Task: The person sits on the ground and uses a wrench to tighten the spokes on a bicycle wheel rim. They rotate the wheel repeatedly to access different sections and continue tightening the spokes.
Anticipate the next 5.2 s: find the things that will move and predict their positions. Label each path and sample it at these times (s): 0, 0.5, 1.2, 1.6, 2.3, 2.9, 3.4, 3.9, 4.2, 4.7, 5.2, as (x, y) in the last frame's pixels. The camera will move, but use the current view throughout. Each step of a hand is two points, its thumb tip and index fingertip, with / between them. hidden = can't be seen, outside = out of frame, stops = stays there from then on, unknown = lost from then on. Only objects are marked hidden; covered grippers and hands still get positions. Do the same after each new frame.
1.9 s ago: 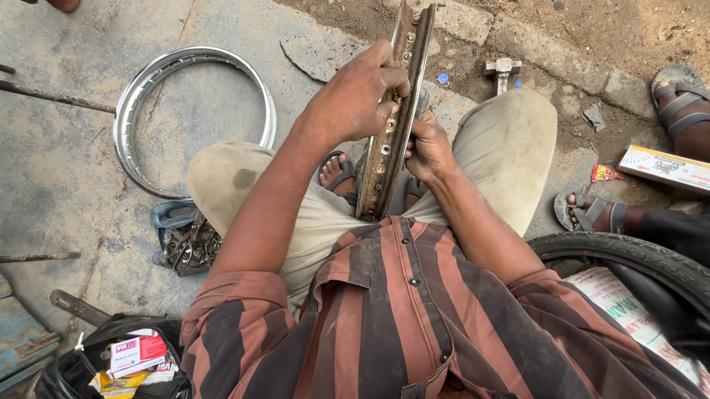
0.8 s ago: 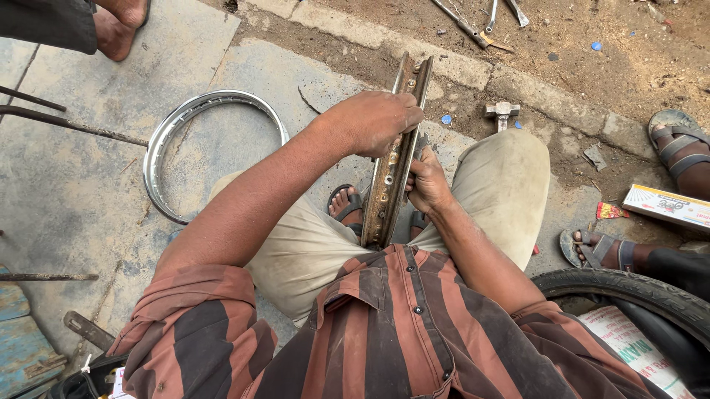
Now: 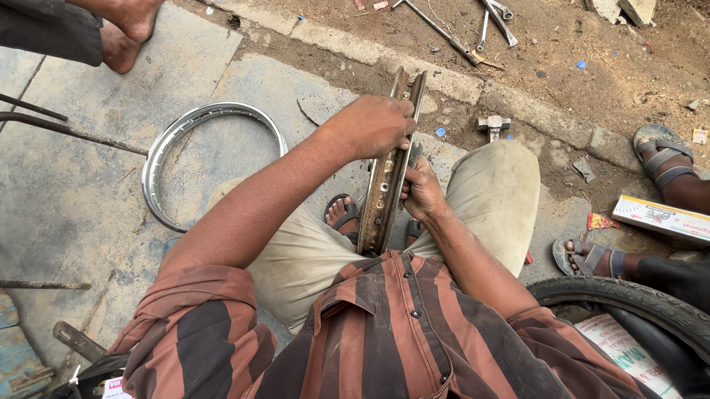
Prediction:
rusty spoked wheel: (392, 166) (392, 163) (394, 163) (393, 161) (399, 163) (437, 170) (413, 174) (419, 170) (436, 164) (435, 163) (403, 151)
small wrench with black grip: (414, 156) (415, 154) (416, 155) (414, 155) hidden hidden (442, 172) (446, 178) (527, 199) (532, 139) (426, 149)
left hand: (400, 151)/(401, 133) (396, 151)/(403, 132) (402, 148)/(403, 133) (396, 151)/(395, 133) (206, 242)/(212, 246) (234, 240)/(230, 235) (420, 150)/(421, 137) (428, 150)/(432, 145) (432, 175)/(443, 175) (434, 157)/(434, 152) (354, 133)/(356, 136)
right hand: (396, 163)/(398, 161) (398, 162)/(398, 152) (399, 160)/(399, 156) (395, 160)/(397, 150) (419, 153)/(404, 153) (457, 161)/(436, 159) (425, 179)/(414, 175) (429, 180)/(420, 176) (508, 188)/(497, 170) (563, 126)/(525, 139) (427, 146)/(420, 144)

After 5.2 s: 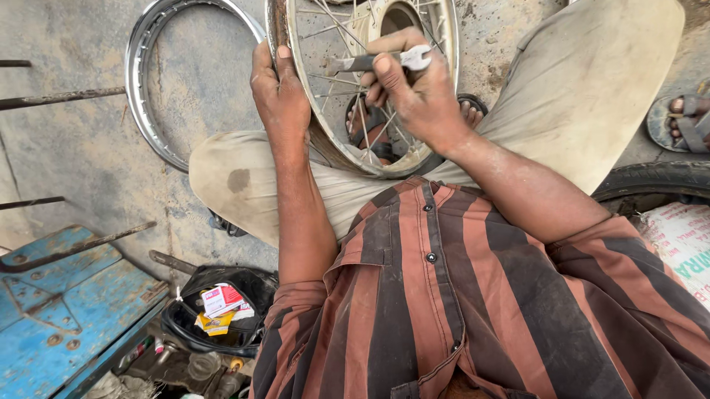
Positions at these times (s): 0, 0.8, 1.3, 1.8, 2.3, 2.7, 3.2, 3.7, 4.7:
rusty spoked wheel: (366, 50) (378, 49) (373, 66) (386, 51) (385, 53) (389, 47) (395, 61) (435, 66) (431, 67)
small wrench with black grip: (380, 62) (344, 102) (403, 27) (375, 80) (362, 95) (358, 97) (468, 21) (416, 138) (416, 132)
left hand: (282, 50)/(290, 49) (287, 37)/(299, 39) (308, 38)/(322, 29) (307, 29)/(313, 29) (300, 29)/(307, 29) (303, 25)/(310, 25) (353, 38)/(351, 22) (395, 83)/(389, 54) (393, 74)/(387, 45)
right hand: (378, 61)/(372, 52) (331, 120)/(343, 85) (423, 9)/(410, 30) (377, 83)/(387, 79) (352, 118)/(373, 92) (351, 123)/(370, 93) outside/(477, 0) (410, 87)/(403, 94) (404, 84)/(412, 100)

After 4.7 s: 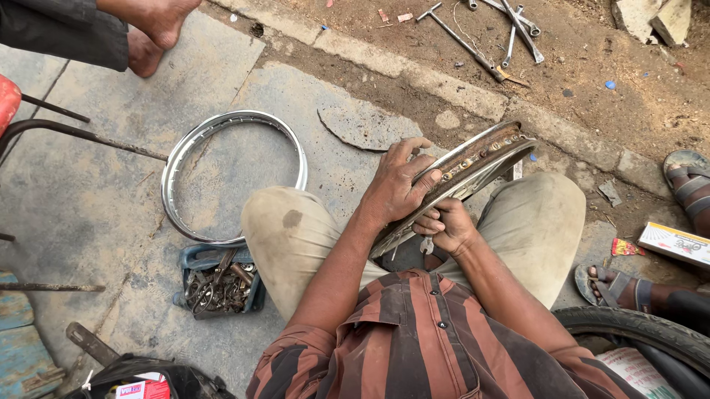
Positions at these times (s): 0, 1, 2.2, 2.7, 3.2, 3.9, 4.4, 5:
rusty spoked wheel: (455, 184) (453, 182) (448, 182) (450, 181) (450, 182) (448, 180) (449, 181) (440, 174)
small wrench with black grip: (429, 231) (428, 233) (433, 234) (433, 236) (433, 234) (433, 234) (436, 236) (495, 188)
left hand: (442, 174)/(436, 162) (439, 172)/(437, 160) (438, 169)/(435, 155) (437, 168)/(436, 156) (439, 170)/(438, 157) (438, 171)/(439, 159) (439, 172)/(442, 159) (425, 159)/(429, 159)
right hand: (427, 196)/(432, 206) (432, 193)/(429, 203) (432, 192)/(433, 197) (434, 190)/(435, 197) (435, 190)/(437, 199) (437, 189)/(436, 204) (435, 192)/(436, 205) (456, 180)/(463, 182)

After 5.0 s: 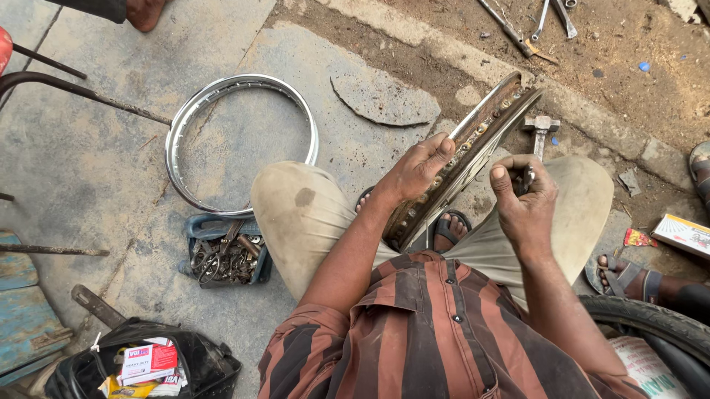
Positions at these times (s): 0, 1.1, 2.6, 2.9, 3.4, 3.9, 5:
rusty spoked wheel: (464, 161) (478, 172) (484, 172) (483, 172) (488, 168) (474, 170) (485, 166)
small wrench with black grip: (526, 178) (503, 173) (504, 171) (524, 161) (514, 147) (507, 154) (533, 151)
left hand: (452, 144)/(451, 144) (453, 153)/(489, 170) (463, 155)/(484, 157) (459, 150)/(484, 157) (287, 169)/(289, 184) (285, 275)/(283, 270) (477, 188)/(485, 189)
right hand: (485, 168)/(491, 170) (481, 179)/(502, 166) (489, 177)/(497, 160) (487, 158)/(499, 151) (493, 149)/(510, 132) (495, 154)/(502, 147) (511, 150)/(513, 146)

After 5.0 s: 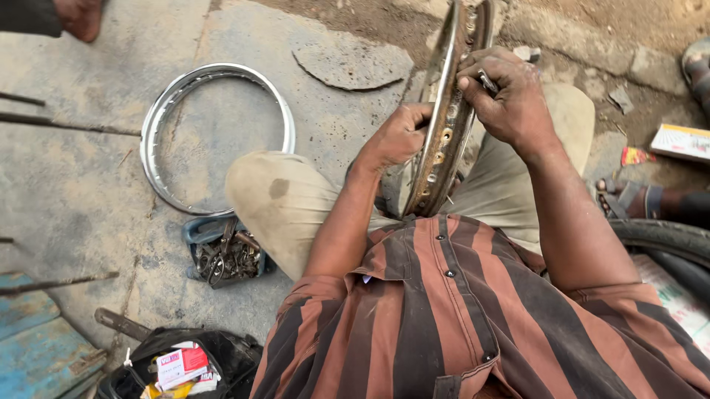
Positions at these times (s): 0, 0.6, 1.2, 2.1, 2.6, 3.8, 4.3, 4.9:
rusty spoked wheel: (444, 111) (444, 112) (438, 114) (437, 108) (431, 109) (434, 114) (432, 112) (429, 110)
small wrench with black grip: (487, 83) (497, 102) (487, 98) (493, 98) (495, 103) (495, 110) (491, 110) (488, 108)
left hand: (443, 136)/(452, 133) (457, 100)/(457, 81) (448, 96)/(450, 84) (447, 86)/(460, 79) (453, 91)/(467, 84) (448, 94)/(464, 91) stops
right hand: (464, 88)/(466, 83) (475, 82)/(478, 65) (466, 86)/(464, 70) (473, 85)/(467, 74) (472, 92)/(466, 82) (473, 96)/(465, 87) stops

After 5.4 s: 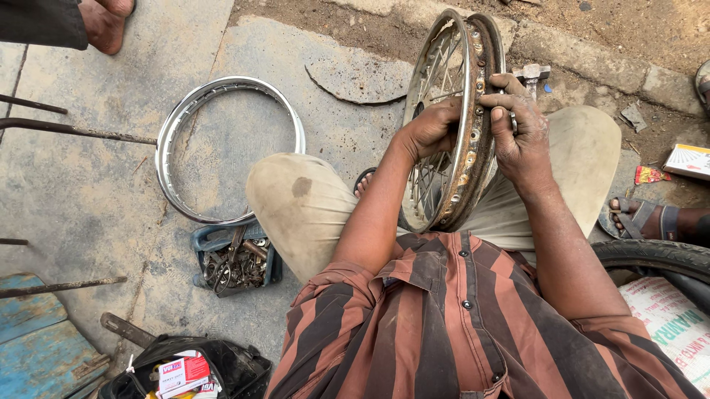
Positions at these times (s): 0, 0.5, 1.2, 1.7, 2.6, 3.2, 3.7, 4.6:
rusty spoked wheel: (453, 122) (453, 120) (456, 123) (459, 120) (453, 100) (472, 91) stops
small wrench with black grip: (513, 121) (512, 121) (502, 110) (498, 107) (474, 92) (477, 101) hidden hidden
left hand: (471, 105)/(482, 106) (469, 107)/(484, 101) (462, 86)/(492, 110) (461, 94)/(493, 111) (452, 69)/(439, 71) (478, 61)/(460, 51) (479, 58)/(460, 48) (489, 71)/(484, 58)
right hand: (493, 108)/(485, 99) (493, 108)/(486, 100) (496, 115)/(499, 101) (502, 114)/(498, 99) (455, 99)/(451, 95) (456, 98)/(448, 102) (455, 98)/(446, 96) (467, 84)/(452, 81)

